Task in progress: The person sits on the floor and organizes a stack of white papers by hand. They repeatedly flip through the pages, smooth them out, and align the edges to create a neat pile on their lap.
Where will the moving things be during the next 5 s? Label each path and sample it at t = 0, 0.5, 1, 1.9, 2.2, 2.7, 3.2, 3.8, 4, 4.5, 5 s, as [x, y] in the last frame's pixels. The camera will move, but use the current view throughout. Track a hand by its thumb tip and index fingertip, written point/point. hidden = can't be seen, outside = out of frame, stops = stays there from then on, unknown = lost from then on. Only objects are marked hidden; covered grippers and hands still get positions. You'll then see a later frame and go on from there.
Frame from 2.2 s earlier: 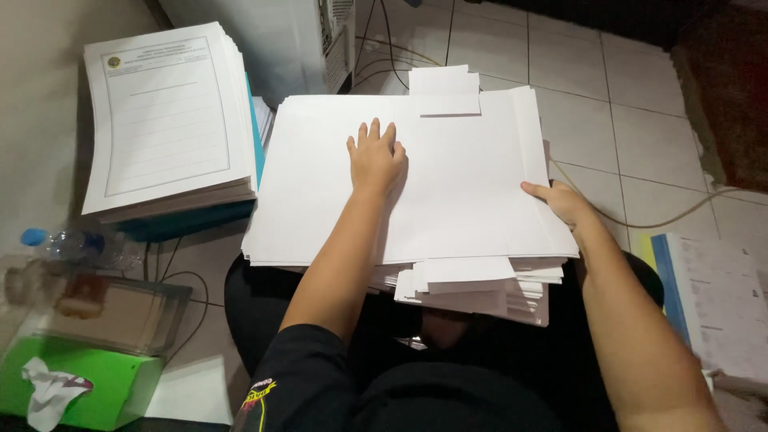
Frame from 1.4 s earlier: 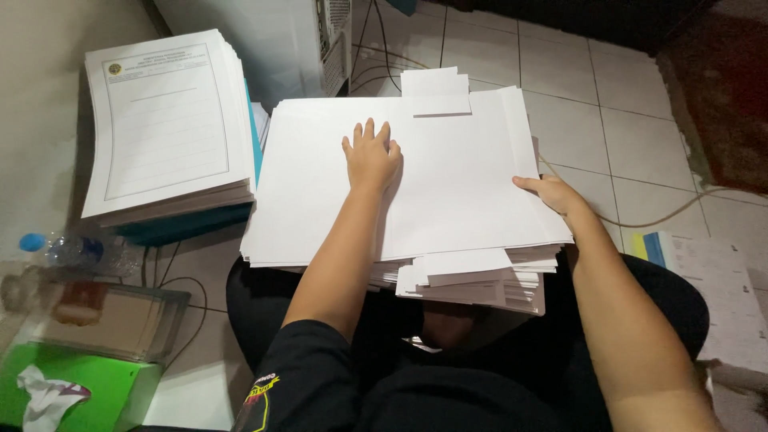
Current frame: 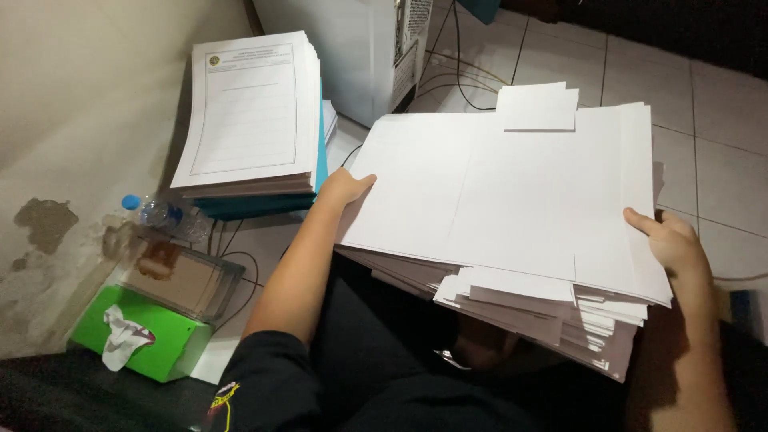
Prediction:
stack of unfolded white paper folders: [498, 206] [514, 214] [525, 200] [491, 194] [489, 192] [494, 205] [499, 210] [492, 209] [492, 210] [495, 208] [487, 208]
left hand: [377, 179]/[348, 186] [386, 185]/[383, 189] [353, 191]/[350, 180] [387, 162]/[372, 167] [390, 165]/[363, 174] [391, 177]/[360, 179] [387, 176]/[355, 175] [530, 272]/[519, 268] [540, 289]/[530, 285] [526, 328]/[532, 260] [527, 327]/[534, 258]
right hand: [626, 213]/[635, 231] [645, 225]/[643, 234] [702, 232]/[696, 216] [606, 216]/[600, 213] [605, 216]/[612, 218] [609, 226]/[627, 222] [626, 248]/[636, 230] [605, 258]/[608, 236] [590, 255]/[596, 233] [523, 331]/[536, 264] [520, 165]/[546, 153]

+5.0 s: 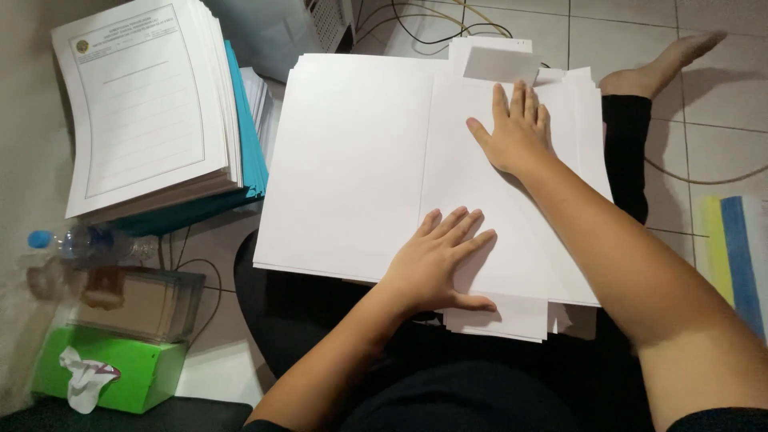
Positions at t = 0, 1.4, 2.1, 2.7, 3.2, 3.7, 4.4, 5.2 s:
left hand: [492, 313]/[494, 231] [493, 92]/[486, 65] [452, 119]/[442, 91] [446, 116]/[436, 90] [434, 131]/[433, 105] [448, 112]/[439, 82] [437, 218]/[427, 180] [224, 172]/[207, 148]
right hand: [470, 117]/[501, 95] [513, 96]/[555, 73] [462, 250]/[475, 187] [466, 107]/[500, 76] [503, 111]/[537, 88] [507, 112]/[540, 82] [501, 119]/[533, 88] [402, 187]/[405, 139]

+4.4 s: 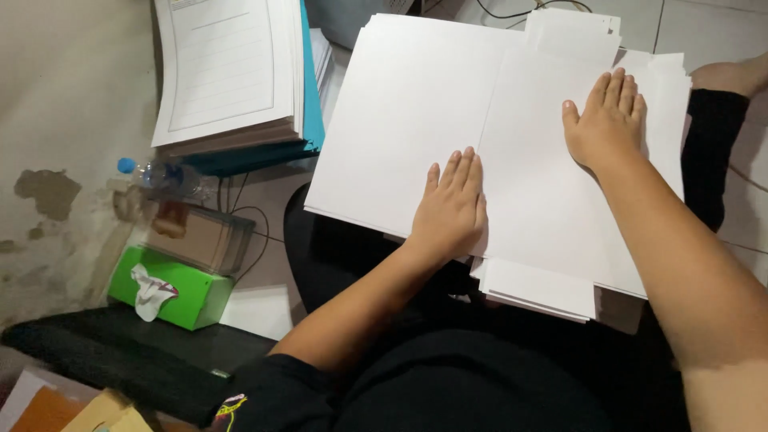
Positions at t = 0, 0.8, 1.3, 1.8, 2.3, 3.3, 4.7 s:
stack of unfolded white paper folders: [504, 156] [502, 166] [512, 163] [528, 162] [479, 166] [482, 165] [498, 173]
white folder with yellow emblem: [226, 54] [224, 69] [238, 79] [338, 80] [575, 179] [563, 184] [499, 162]
left hand: [484, 198]/[479, 161] [290, 129]/[277, 104] [298, 134]/[286, 103] [380, 130]/[395, 101] [498, 159]/[504, 127] [494, 169]/[497, 127] [475, 114]/[481, 82]
right hand: [566, 107]/[606, 79] [453, 164]/[463, 118] [452, 163]/[462, 117] [527, 103]/[475, 112] [635, 243]/[649, 199] [616, 231]/[670, 183] [470, 174]/[481, 140]

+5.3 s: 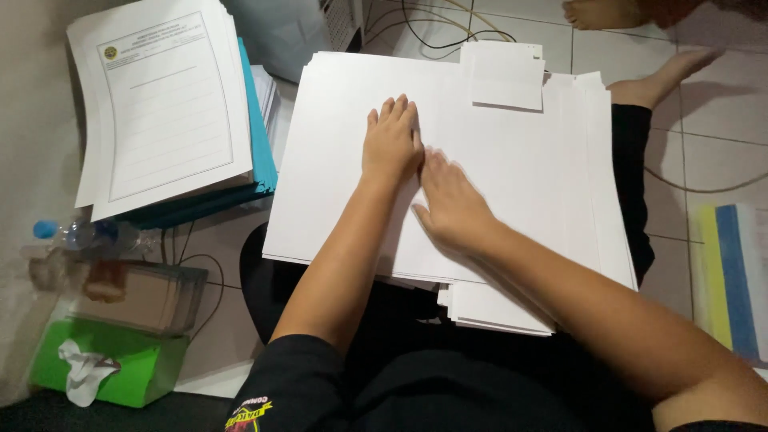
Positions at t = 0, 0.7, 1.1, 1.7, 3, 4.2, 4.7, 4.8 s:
left hand: [415, 130]/[414, 105] [433, 147]/[444, 124] [428, 145]/[433, 132] [435, 143]/[440, 115] [434, 138]/[433, 112] [425, 131]/[415, 102] [452, 180]/[448, 147] [455, 151]/[449, 117]
right hand: [417, 201]/[423, 162] [560, 286]/[543, 239] [614, 286]/[592, 236] [540, 124]/[566, 99] [472, 250]/[484, 193] [525, 117]/[565, 98] [526, 125]/[566, 106] [527, 125]/[569, 103]

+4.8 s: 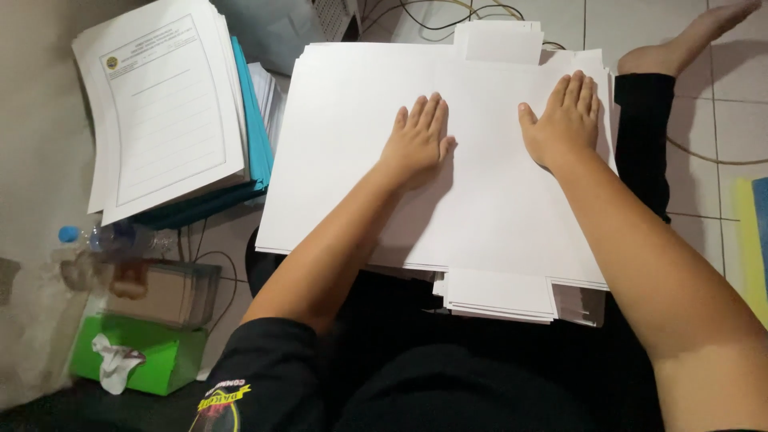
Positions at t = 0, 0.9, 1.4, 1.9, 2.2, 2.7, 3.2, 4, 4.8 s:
stack of unfolded white paper folders: [440, 168] [442, 171] [443, 173] [445, 175] [449, 173] [451, 174] [448, 178] [457, 178] [440, 192]
white folder with yellow emblem: [440, 160] [442, 161] [444, 163] [444, 165] [448, 164] [451, 165] [448, 167] [458, 168] [523, 162]
white folder with yellow emblem: [168, 110] [168, 110] [168, 110] [168, 110] [168, 110] [168, 110] [168, 110] [212, 132] [422, 167]
left hand: [451, 137]/[443, 103] [411, 166]/[407, 135] [404, 165]/[400, 130] [409, 158]/[400, 128] [442, 128]/[439, 100] [452, 111]/[455, 81] [367, 199]/[373, 182] [239, 151]/[240, 156] [434, 253]/[451, 203]
right hand: [526, 104]/[571, 76] [487, 129]/[524, 100] [395, 98]/[409, 67] [511, 111]/[558, 91] [503, 131]/[544, 107] [497, 133]/[532, 106] [399, 171]/[409, 131] [404, 156]/[410, 127] [525, 230]/[542, 202]

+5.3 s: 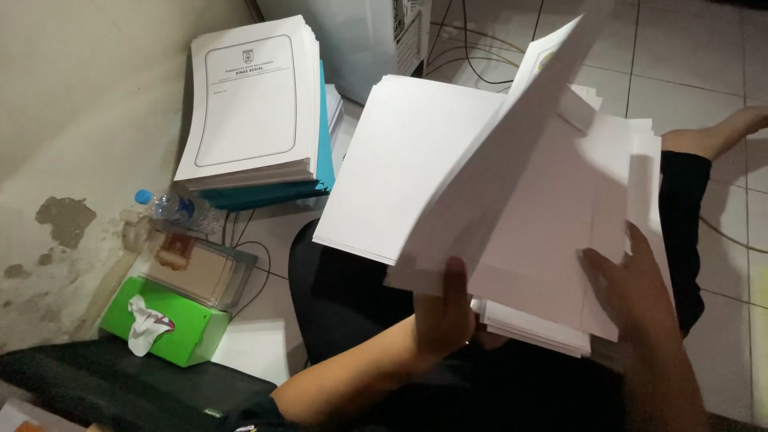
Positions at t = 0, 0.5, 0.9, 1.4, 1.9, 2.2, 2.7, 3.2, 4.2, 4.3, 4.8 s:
white folder with yellow emblem: [510, 198] [489, 206] [498, 195] [490, 199] [491, 200] [494, 199] [499, 202] [498, 202] [497, 200] stops
left hand: [457, 263]/[454, 254] [439, 210]/[444, 172] [505, 208]/[501, 177] [504, 199]/[500, 171] [501, 198]/[501, 168] [500, 198]/[500, 168] [509, 218]/[507, 174] [503, 197]/[498, 164] [493, 187]/[489, 157] stops
right hand: [589, 253]/[627, 224] [617, 244]/[629, 212] [632, 238]/[653, 191] [616, 238]/[630, 203] [603, 262]/[658, 222] [659, 265]/[675, 223] [601, 207]/[625, 173] [586, 176]/[611, 147] [529, 242]/[535, 195] [529, 211]/[545, 168] [525, 144]/[557, 117]

